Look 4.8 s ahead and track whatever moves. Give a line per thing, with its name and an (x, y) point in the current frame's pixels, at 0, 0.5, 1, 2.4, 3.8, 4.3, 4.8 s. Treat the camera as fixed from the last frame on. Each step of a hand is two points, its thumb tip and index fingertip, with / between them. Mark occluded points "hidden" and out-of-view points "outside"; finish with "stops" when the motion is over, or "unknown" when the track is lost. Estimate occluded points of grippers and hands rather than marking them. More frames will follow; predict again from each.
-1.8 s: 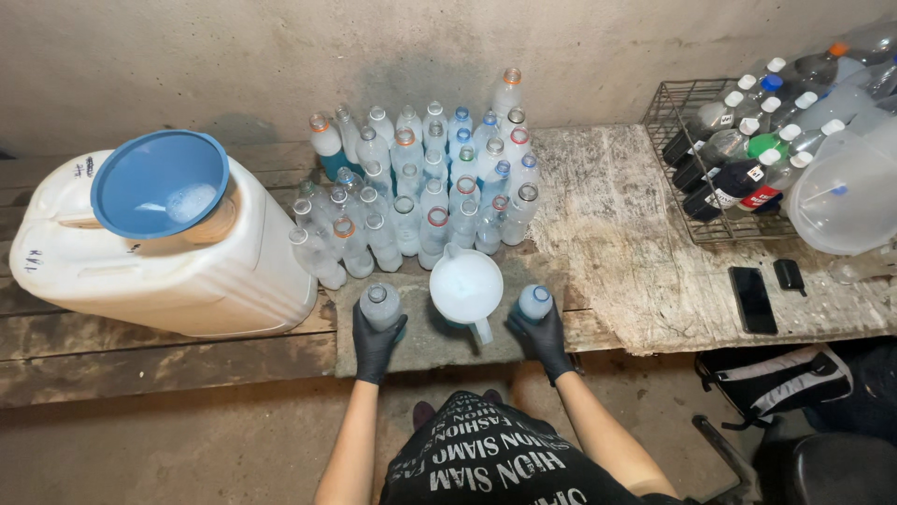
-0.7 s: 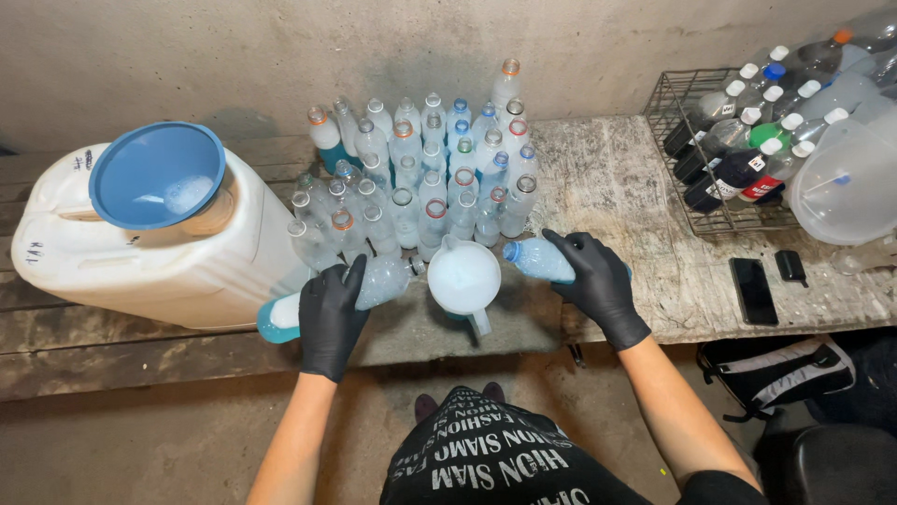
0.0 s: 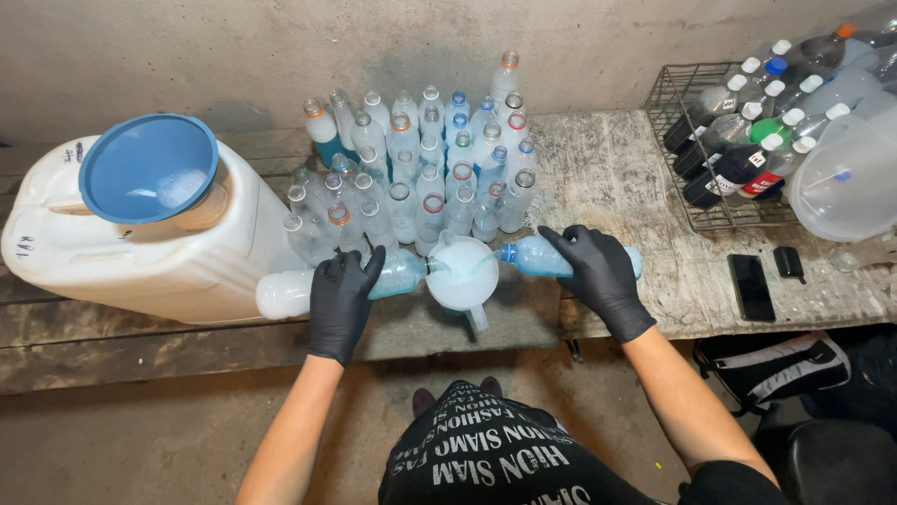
translucent plastic pitcher: (462, 276) (462, 276) (462, 276) (462, 276) (462, 276) (471, 290) (485, 342)
clear bottle with dark neck ring: (343, 283) (339, 281) (338, 280) (359, 271) (368, 277) stops
clear bottle with blue neck ring: (569, 258) (571, 257) (571, 255) (525, 240) (519, 253) stops
left hand: (362, 285)/(385, 252) (357, 281)/(383, 252) (355, 279)/(384, 248) (388, 279)/(347, 257) (437, 333)/(409, 296) (470, 323)/(447, 273) (472, 377)/(446, 329)
right hand: (564, 278)/(546, 237) (566, 277)/(546, 235) (566, 273)/(544, 232) (502, 249)/(529, 223) (481, 346)/(491, 321) (489, 325)/(500, 316) (530, 356)/(534, 340)

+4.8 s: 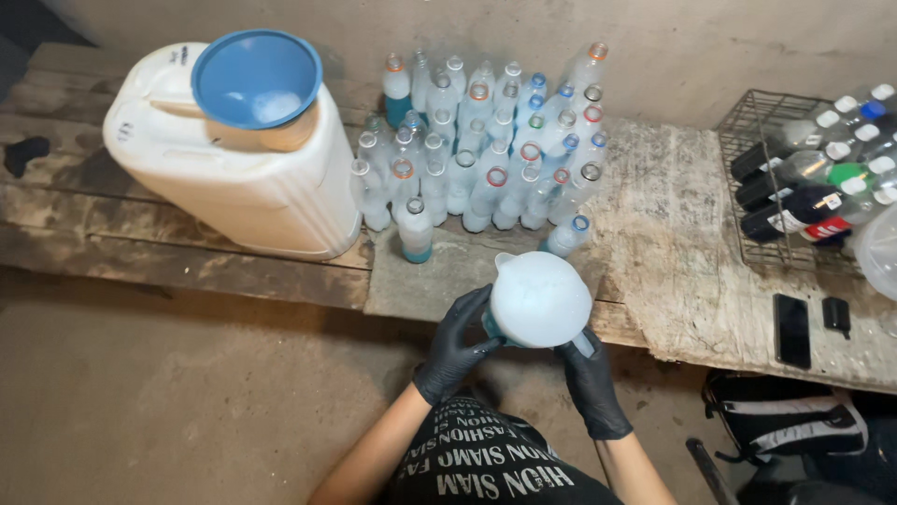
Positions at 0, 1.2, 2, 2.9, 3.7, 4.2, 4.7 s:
translucent plastic pitcher: (537, 302) (354, 202) (351, 96) (334, 70) (320, 63) (316, 65) (312, 64)
left hand: (505, 340)/(489, 290) (194, 199)/(161, 149) (248, 129)/(210, 88) stops
right hand: (560, 338)/(564, 325) (444, 214)/(470, 199) (423, 54)/(436, 60) (392, 28)/(406, 31) (374, 23)/(399, 44) (369, 28)/(394, 50) (359, 26)/(391, 54)

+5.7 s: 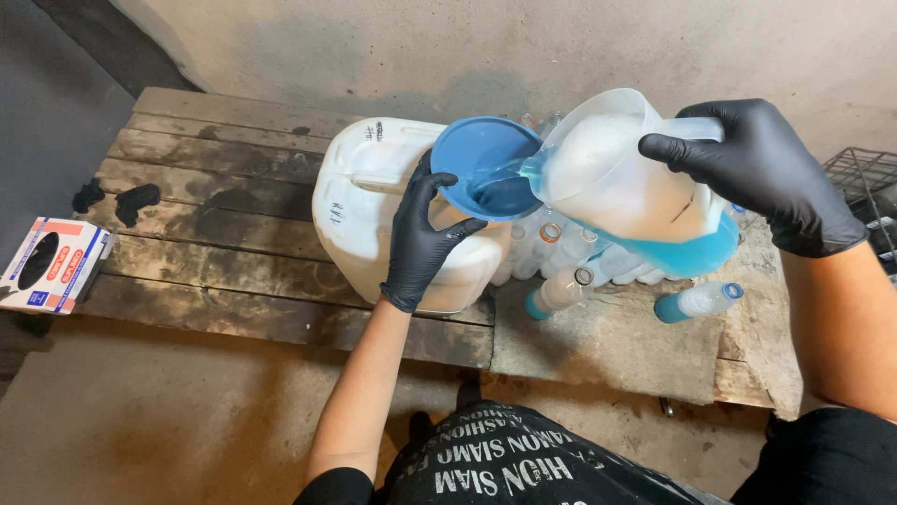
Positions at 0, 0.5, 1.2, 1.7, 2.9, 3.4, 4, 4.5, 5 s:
translucent plastic pitcher: (634, 180) (635, 179) (637, 175) (641, 176) (643, 172) (642, 168) (639, 161) (639, 146) (658, 124)
right hand: (645, 143)/(677, 168) (634, 141)/(662, 165) (631, 139)/(657, 155) (626, 140)/(652, 159) (609, 142)/(643, 155) (604, 142)/(634, 146) (597, 148)/(636, 144) (594, 154)/(641, 140) (587, 163)/(645, 148)

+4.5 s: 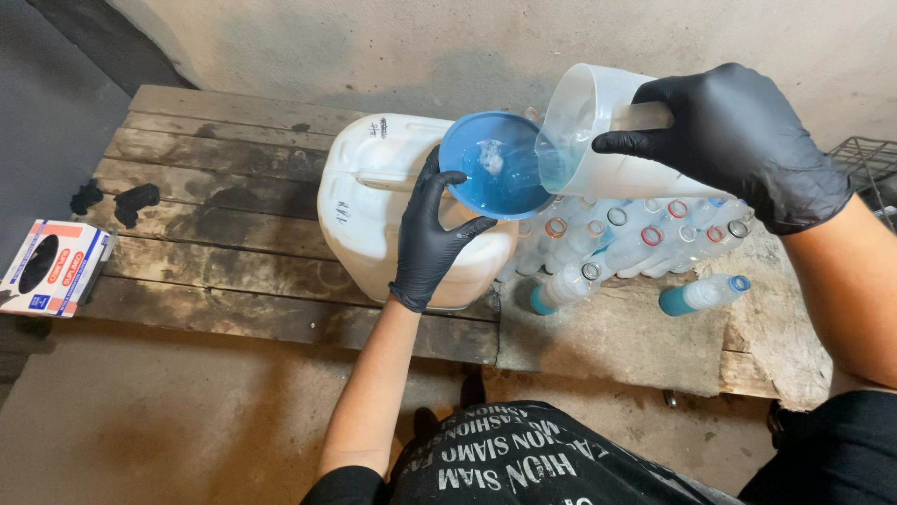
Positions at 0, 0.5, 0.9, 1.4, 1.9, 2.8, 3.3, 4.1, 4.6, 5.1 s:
translucent plastic pitcher: (652, 137) (672, 115) (668, 93) (603, 74) (600, 71) (655, 200) (690, 311) (678, 322) (650, 314) (650, 314)
left hand: (495, 218)/(465, 181) (492, 217)/(464, 181) (491, 217)/(463, 182) (491, 218)/(463, 179) (488, 216)/(460, 173) (494, 312)/(482, 272) (624, 382)/(623, 333) (652, 358)/(638, 325) (602, 347)/(595, 324) (576, 307)/(530, 277)
right hand: (606, 147)/(654, 131) (598, 156)/(657, 140) (588, 158)/(635, 139) (572, 156)/(612, 160) (582, 146)/(618, 154) (738, 187)/(719, 225) (766, 379)/(750, 354) (687, 364)/(685, 353) (633, 367)/(648, 348) (681, 310)/(732, 287)

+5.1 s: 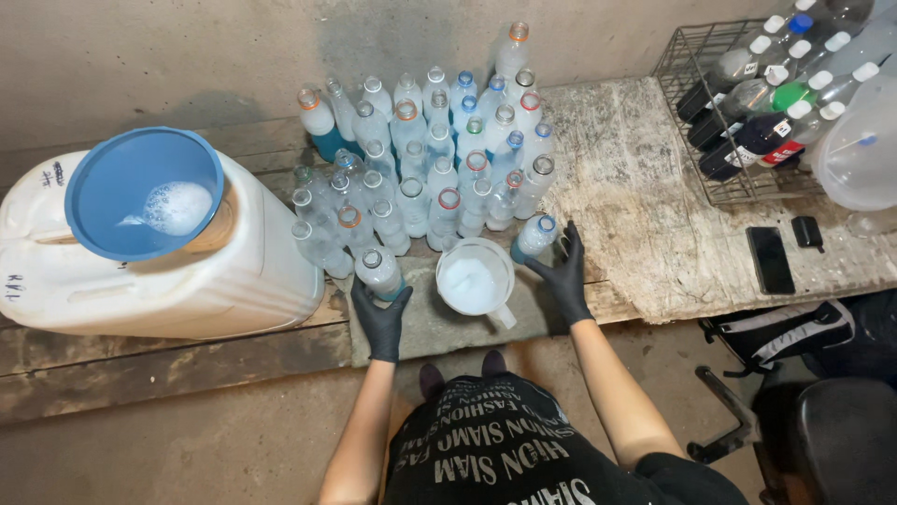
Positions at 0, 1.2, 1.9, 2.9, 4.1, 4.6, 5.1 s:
clear bottle with blue neck ring: (533, 238) (575, 242) (578, 237) (596, 219) (574, 227) (550, 246) (525, 230)
left hand: (413, 288)/(360, 270) (390, 293)/(383, 258) (377, 295)/(395, 258) (383, 267)/(410, 248) (390, 260)/(415, 233) (414, 289)/(370, 266) (406, 274)/(365, 261)
right hand: (526, 260)/(571, 223) (557, 260)/(543, 224) (567, 263)/(540, 225) (586, 245)/(549, 206) (564, 254)/(528, 213) (530, 266)/(555, 219) (504, 243)/(529, 215)

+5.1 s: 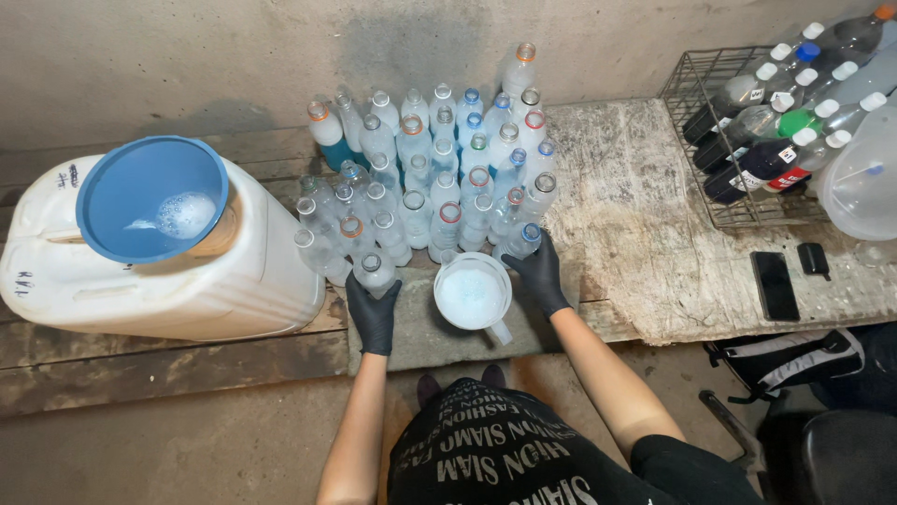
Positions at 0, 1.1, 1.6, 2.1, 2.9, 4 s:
clear bottle with orange neck ring: (328, 135) (328, 135) (328, 135) (322, 126) (304, 96) (395, 330)
slim clear bottle: (352, 122) (352, 122) (352, 122) (347, 118) (331, 96) (586, 290)
left hand: (401, 283)/(361, 269) (387, 309)/(355, 291) (354, 192)/(326, 170) (317, 116)/(295, 92) (312, 96)/(295, 82) (401, 329)/(371, 296)
right hand: (500, 256)/(526, 229) (541, 269)/(557, 239) (424, 187)/(419, 162) (344, 106)/(337, 86) (333, 84)/(327, 65) (597, 275)/(614, 239)

